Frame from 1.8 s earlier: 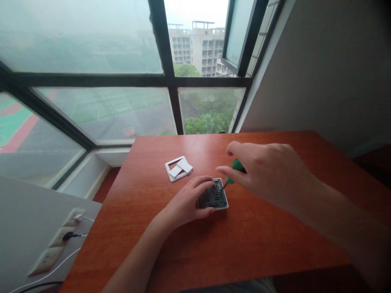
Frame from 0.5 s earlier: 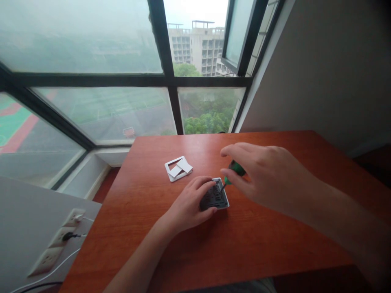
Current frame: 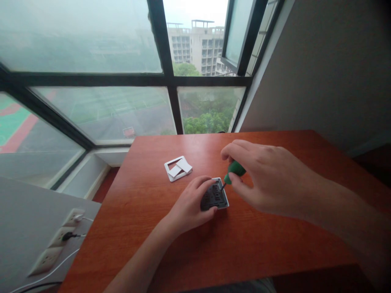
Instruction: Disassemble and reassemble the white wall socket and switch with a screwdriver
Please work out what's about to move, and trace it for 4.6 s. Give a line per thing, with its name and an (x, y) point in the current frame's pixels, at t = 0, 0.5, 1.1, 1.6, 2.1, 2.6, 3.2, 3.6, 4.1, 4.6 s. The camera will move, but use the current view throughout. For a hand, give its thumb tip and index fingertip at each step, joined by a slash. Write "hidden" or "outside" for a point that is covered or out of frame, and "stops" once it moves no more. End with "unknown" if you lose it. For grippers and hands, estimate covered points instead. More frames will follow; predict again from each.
right hand: (229, 171)/(226, 161) (230, 172)/(227, 167) (232, 167)/(226, 167) (228, 165)/(223, 165) (233, 170)/(215, 155) (226, 168)/(216, 157) (226, 169)/(219, 151) (228, 166)/(222, 154) (226, 165)/(226, 155) (222, 163)/(230, 157)

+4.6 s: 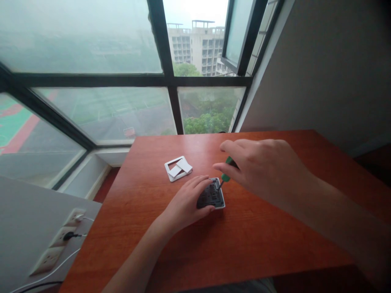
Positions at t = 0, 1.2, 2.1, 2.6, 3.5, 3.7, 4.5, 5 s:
small metal screw: hidden hidden (186, 193) (189, 190) (196, 185) (198, 186) stops
left hand: (212, 208)/(215, 182) (213, 205)/(217, 184) (180, 198)/(182, 189) (184, 191)/(184, 195) (196, 187)/(198, 186) (197, 187)/(199, 187) stops
right hand: (221, 163)/(229, 157) (220, 164)/(225, 153) (241, 165)/(238, 165) (231, 172)/(230, 175) stops

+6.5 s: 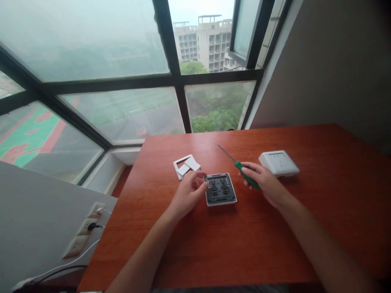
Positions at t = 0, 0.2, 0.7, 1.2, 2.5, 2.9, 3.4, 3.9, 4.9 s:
green-handled screwdriver: (242, 168) (238, 166) (245, 155) (230, 167) (226, 167) (226, 169) (227, 168) (225, 168) (217, 168)
left hand: (207, 184)/(207, 177) (210, 185)/(209, 177) (219, 210)/(211, 174) (220, 209)/(214, 175) (221, 209)/(214, 175) (220, 208)/(214, 175) (221, 209)/(214, 175) (221, 208)/(213, 175) (221, 208)/(216, 178)
right hand: (241, 169)/(237, 167) (239, 170)/(235, 165) (251, 161)/(245, 145) (230, 166)/(230, 160) (227, 166)/(224, 161) (227, 167)/(226, 162) (228, 167)/(226, 161) (227, 167)/(224, 163) (207, 165)/(215, 157)

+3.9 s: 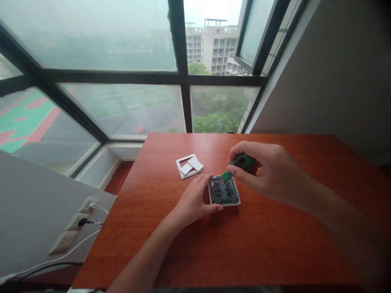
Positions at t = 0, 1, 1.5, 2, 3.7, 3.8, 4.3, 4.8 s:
green-handled screwdriver: (233, 169) (225, 168) (221, 165) (220, 166) (220, 167) (221, 166) (222, 163) (216, 162)
right hand: (235, 168)/(233, 164) (215, 165)/(223, 157) (214, 161)/(218, 157) (215, 166)/(214, 158) (217, 161)/(208, 151) (208, 158)/(212, 150) (214, 157)/(217, 150) (213, 164)/(204, 157)

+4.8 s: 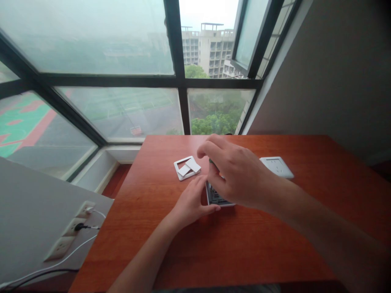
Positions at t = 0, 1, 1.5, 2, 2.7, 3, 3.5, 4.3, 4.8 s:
green-handled screwdriver: (212, 164) (220, 161) (217, 164) stops
right hand: (209, 165)/(200, 159) (214, 155)/(211, 139) (212, 157)/(207, 148) (217, 163)/(207, 159) (206, 159)/(209, 147) (210, 160)/(206, 144) (209, 159)/(212, 146) (215, 162)/(212, 146) (211, 162)/(215, 151)

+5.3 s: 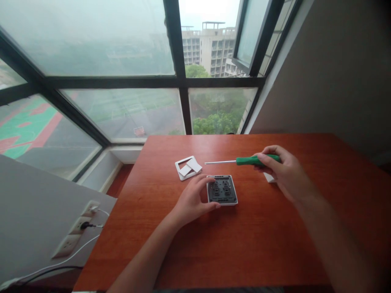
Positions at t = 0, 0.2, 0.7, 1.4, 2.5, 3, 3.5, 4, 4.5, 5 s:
green-handled screwdriver: (246, 161) (243, 166) (242, 176) (239, 181) (238, 180) (238, 179) (231, 174) (233, 177) (234, 181) (238, 179)
white switch rocker cover: (194, 165) (194, 165) (194, 165) (194, 164) (226, 183) (224, 184) stops
left hand: (218, 207)/(216, 181) (217, 206)/(215, 182) (213, 195)/(210, 176) (196, 172)/(192, 160) (224, 195)/(226, 181) (216, 179)/(216, 172) (218, 179)/(218, 174) (220, 184)/(218, 174) (223, 190)/(222, 176) (208, 176)/(207, 168)
right hand: (257, 155)/(262, 154) (256, 165)/(258, 165) (240, 176)/(237, 175) (235, 180)/(235, 178) (235, 180)/(233, 177) (229, 178)/(226, 175) (221, 176)/(220, 176) (224, 178)/(224, 173) (224, 187)/(224, 174) (229, 179)/(227, 173)

